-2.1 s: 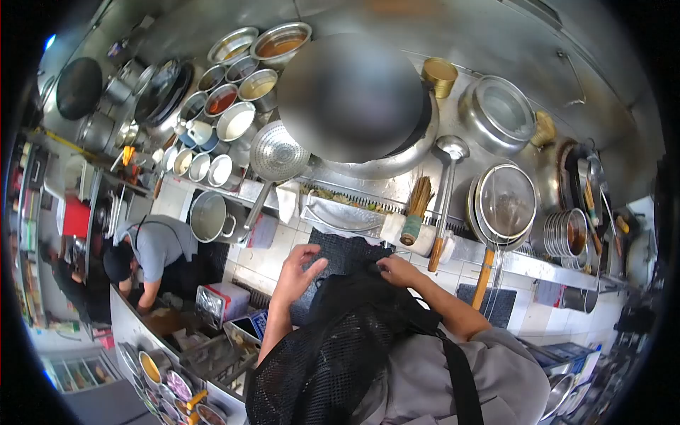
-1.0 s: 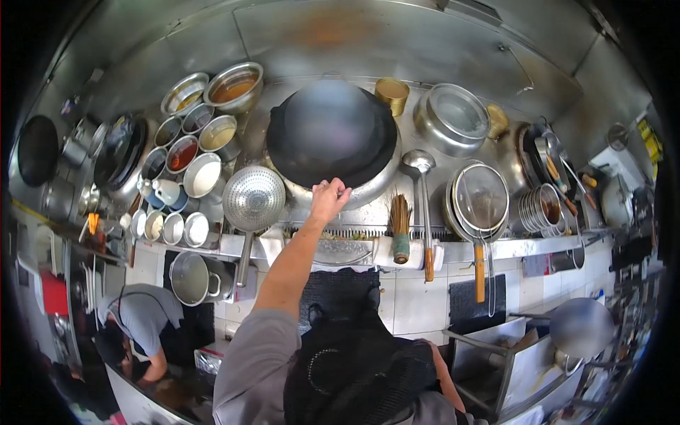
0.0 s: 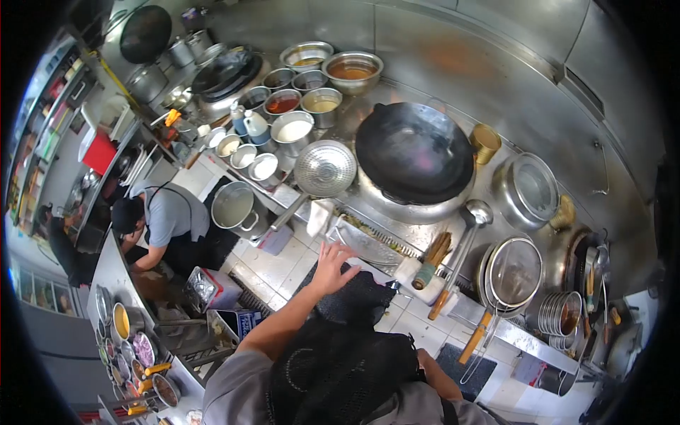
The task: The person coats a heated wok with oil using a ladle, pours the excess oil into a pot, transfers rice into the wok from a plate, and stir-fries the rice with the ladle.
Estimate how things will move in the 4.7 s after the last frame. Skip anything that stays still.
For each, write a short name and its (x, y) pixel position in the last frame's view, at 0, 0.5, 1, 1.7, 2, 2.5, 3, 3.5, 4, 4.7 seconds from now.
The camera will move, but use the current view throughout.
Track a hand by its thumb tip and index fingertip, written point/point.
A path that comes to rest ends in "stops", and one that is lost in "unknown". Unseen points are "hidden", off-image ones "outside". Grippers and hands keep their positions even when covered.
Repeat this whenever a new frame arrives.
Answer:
left hand: (358, 266)/(356, 252) (345, 326)/(351, 314) outside/(139, 409) outside/(182, 407) (364, 232)/(358, 221) (410, 205)/(401, 201) (412, 205)/(401, 202) (410, 203)/(398, 200) (408, 204)/(398, 200) (416, 194)/(405, 189)
right hand: (404, 353)/(406, 355) (310, 298)/(297, 291) (336, 353)/(338, 352) (362, 355)/(363, 354) (399, 314)/(399, 311) (413, 295)/(414, 293) stops

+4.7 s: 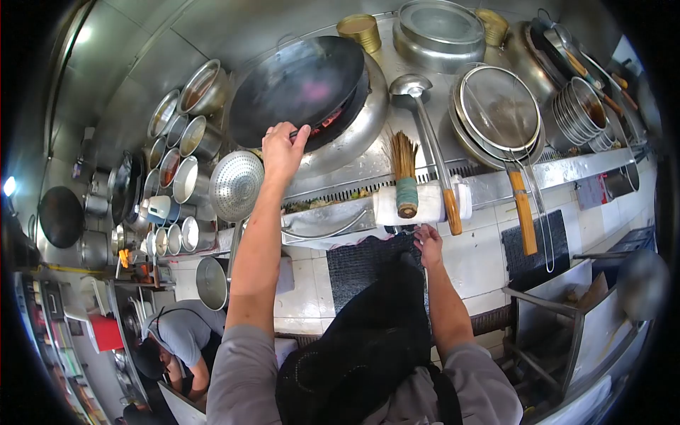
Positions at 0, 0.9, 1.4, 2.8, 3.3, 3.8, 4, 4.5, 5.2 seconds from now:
left hand: (308, 126)/(295, 133) (299, 109)/(285, 120) (299, 108)/(285, 121) (301, 110)/(286, 121) (311, 126)/(297, 135) (309, 159)/(296, 151) (305, 226)/(300, 227) (233, 400)/(235, 399) outside
right hand: (423, 222)/(421, 221) (424, 222)/(421, 222) (424, 223)/(421, 223) (423, 222)/(420, 222) (424, 222)/(421, 223) (415, 285)/(416, 276) (379, 272)/(376, 260) (237, 353)/(231, 342) (316, 410)/(312, 419)

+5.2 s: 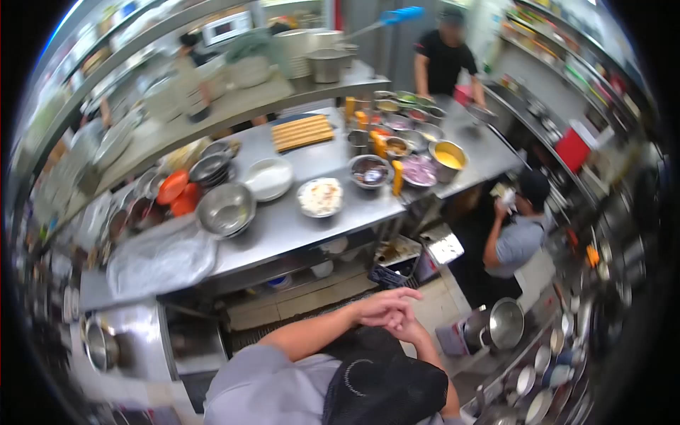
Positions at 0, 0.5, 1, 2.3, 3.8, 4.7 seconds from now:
left hand: (408, 300)/(421, 294) (388, 266)/(393, 258) (423, 247)/(430, 243) (430, 208)/(417, 184) (396, 157)/(417, 177) (448, 162)/(459, 178)
right hand: (382, 323)/(382, 309) (593, 298)/(610, 280) (436, 228)/(452, 203) (486, 105)/(501, 102) (629, 143)/(617, 138) (592, 129)/(580, 128)

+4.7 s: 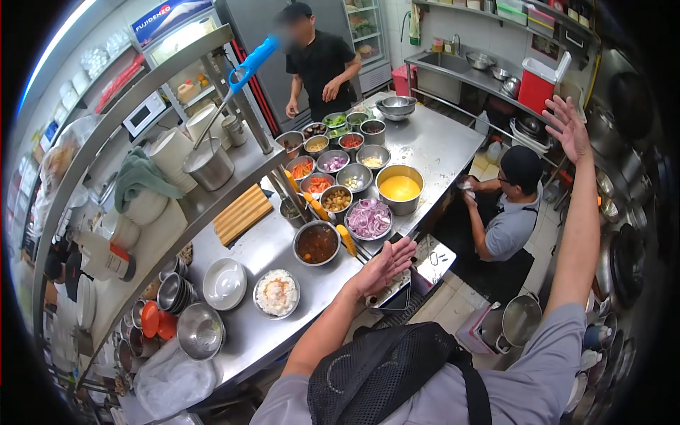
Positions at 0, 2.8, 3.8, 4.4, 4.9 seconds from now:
left hand: (386, 238)/(410, 237) (396, 336)/(404, 309) (379, 341)/(395, 309) (405, 339)/(417, 308) (404, 333)/(414, 304)
right hand: (572, 97)/(553, 95) (482, 17)/outside (454, 320)/(456, 313) (407, 327)/(403, 317) (480, 344)/(481, 340)

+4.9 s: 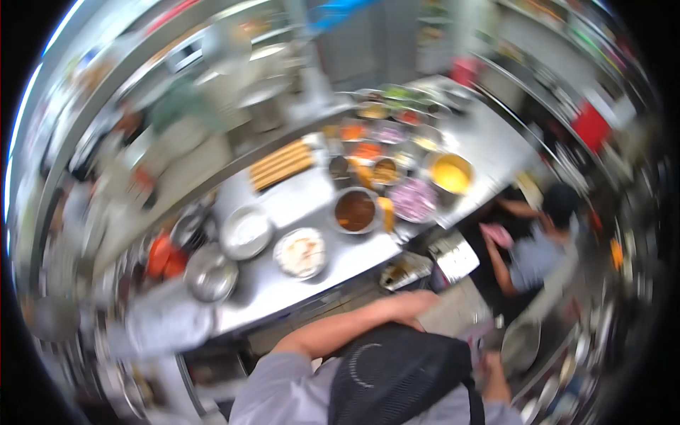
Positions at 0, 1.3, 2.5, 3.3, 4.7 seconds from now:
left hand: (421, 325)/(439, 299) (365, 310)/(375, 279) (401, 313)/(415, 283) (449, 328)/(464, 306) (331, 345)/(332, 339)
right hand: (476, 354)/(478, 351) (395, 291)/(392, 282) (420, 287)/(417, 273) (456, 344)/(460, 337) (401, 382)/(401, 382)

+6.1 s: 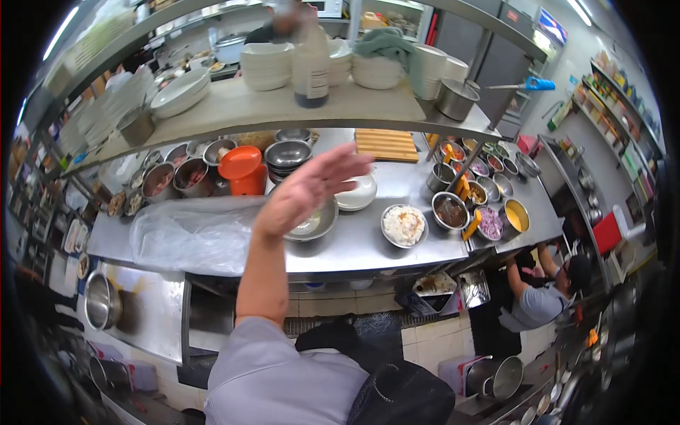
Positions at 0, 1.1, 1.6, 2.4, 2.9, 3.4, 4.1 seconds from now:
left hand: (301, 185)/(355, 143) (437, 303)/(434, 313) (429, 300)/(425, 300) (419, 322)/(414, 315) (387, 322)/(383, 318) (383, 321)/(379, 316) (391, 315)/(391, 306)
right hand: (420, 370)/(419, 369) (377, 411)/(380, 414) (448, 376)/(447, 376) (470, 337)/(469, 335) (451, 331)/(450, 327) (441, 344)/(441, 340) (421, 377)/(422, 374)

